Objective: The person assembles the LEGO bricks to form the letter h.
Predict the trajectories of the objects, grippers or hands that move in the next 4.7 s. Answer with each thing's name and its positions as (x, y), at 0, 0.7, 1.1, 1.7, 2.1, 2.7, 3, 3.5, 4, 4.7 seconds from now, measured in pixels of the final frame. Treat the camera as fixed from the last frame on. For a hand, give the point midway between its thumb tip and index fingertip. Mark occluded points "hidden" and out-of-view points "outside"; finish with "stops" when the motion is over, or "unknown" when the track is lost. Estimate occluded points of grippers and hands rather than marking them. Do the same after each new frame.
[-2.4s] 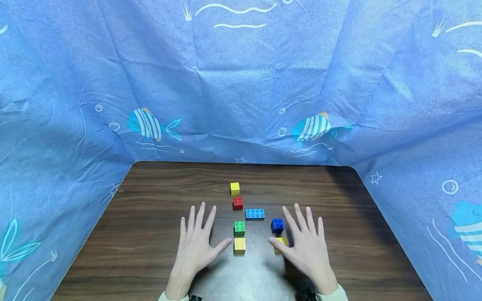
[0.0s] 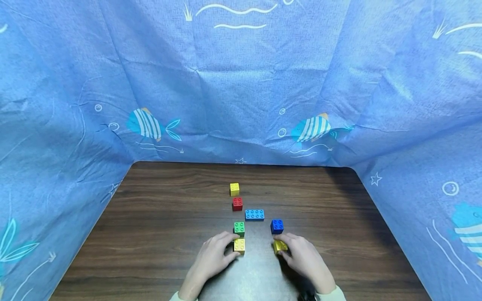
yellow 2x2 LEGO brick: (240, 247) (239, 249) (240, 257) (239, 260) (239, 260) (239, 260) (237, 261) (235, 262) (236, 264) hidden
yellow 2x2 LEGO brick: (279, 247) (279, 247) (280, 250) (279, 249) (279, 250) (252, 249) (245, 251) (241, 256) stops
left hand: (239, 248) (239, 249) (240, 259) (239, 265) stops
right hand: (278, 248) (278, 248) (278, 251) (279, 252) (278, 252) (251, 253) (244, 257) (239, 260) stops

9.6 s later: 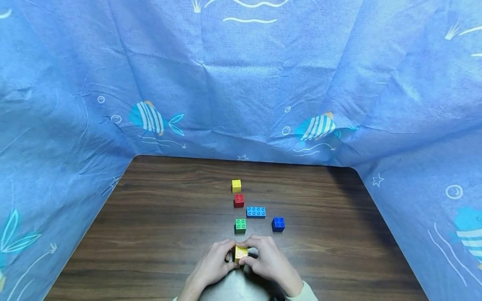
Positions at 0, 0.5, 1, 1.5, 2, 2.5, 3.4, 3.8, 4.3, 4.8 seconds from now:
yellow 2x2 LEGO brick: (242, 252) (241, 252) (241, 252) (241, 253) (241, 253) (241, 252) (197, 227) (187, 222) stops
left hand: (238, 262) (238, 262) (239, 262) (240, 262) (241, 260) (241, 261) (197, 233) (185, 228) (184, 229) (188, 215)
right hand: (237, 257) (237, 257) (237, 256) (237, 257) (238, 257) (236, 251) (277, 223) stops

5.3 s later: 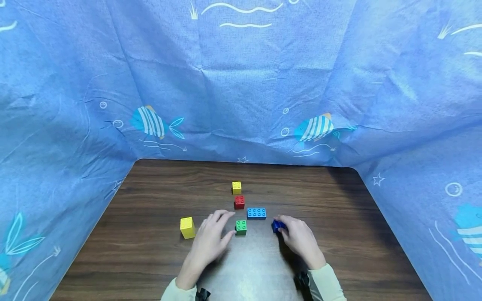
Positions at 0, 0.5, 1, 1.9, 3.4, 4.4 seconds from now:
green 2x2 LEGO brick: (241, 227) (241, 227) (241, 228) (248, 254) (247, 255) (245, 259)
dark blue 2x2 LEGO brick: (278, 227) (278, 226) (279, 226) (278, 225) (255, 244) (247, 250)
left hand: (234, 225) (241, 228) (240, 229) (247, 258) stops
right hand: (278, 226) (278, 226) (278, 226) (277, 226) (253, 246) (244, 255)

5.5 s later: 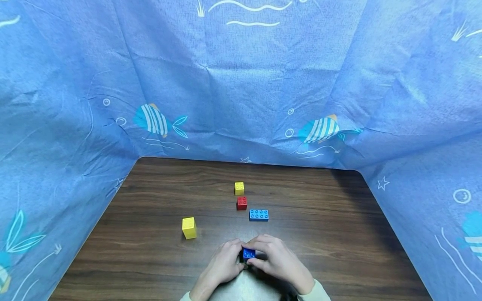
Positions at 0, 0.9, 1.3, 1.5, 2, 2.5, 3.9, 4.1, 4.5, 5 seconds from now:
green 2x2 LEGO brick: hidden hidden hidden hidden hidden hidden hidden hidden (254, 260) (275, 249)
dark blue 2x2 LEGO brick: (249, 253) (250, 253) (250, 253) (249, 253) (249, 252) (251, 252) (251, 253) (252, 253) (258, 251) (280, 242)
right hand: (244, 256) (245, 256) (245, 255) (245, 255) (245, 255) (246, 256) (246, 256) (246, 256) (253, 254) (276, 244)

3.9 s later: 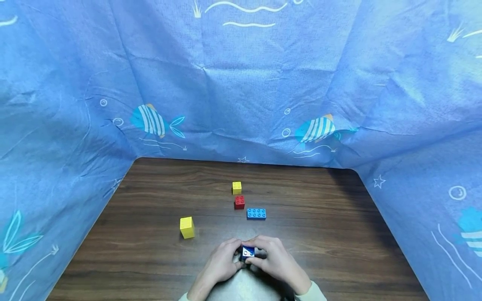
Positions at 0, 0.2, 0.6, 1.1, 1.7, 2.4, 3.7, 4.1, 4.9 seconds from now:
yellow 2x2 LEGO brick: (188, 234) (188, 234) (188, 234) (188, 234) (188, 234) (188, 234) (239, 249) stops
yellow 2x2 LEGO brick: (186, 225) (186, 225) (186, 225) (186, 225) (186, 225) (186, 225) (238, 241) stops
green 2x2 LEGO brick: hidden hidden (251, 258) (272, 248) stops
dark blue 2x2 LEGO brick: (249, 252) (249, 252) (255, 250) (277, 240) stops
left hand: (245, 259) (247, 259) (244, 262) (241, 262) (237, 253) (187, 217) (242, 245) (245, 246) (245, 247)
right hand: (243, 255) (244, 255) (251, 252) (273, 243) (276, 244) stops

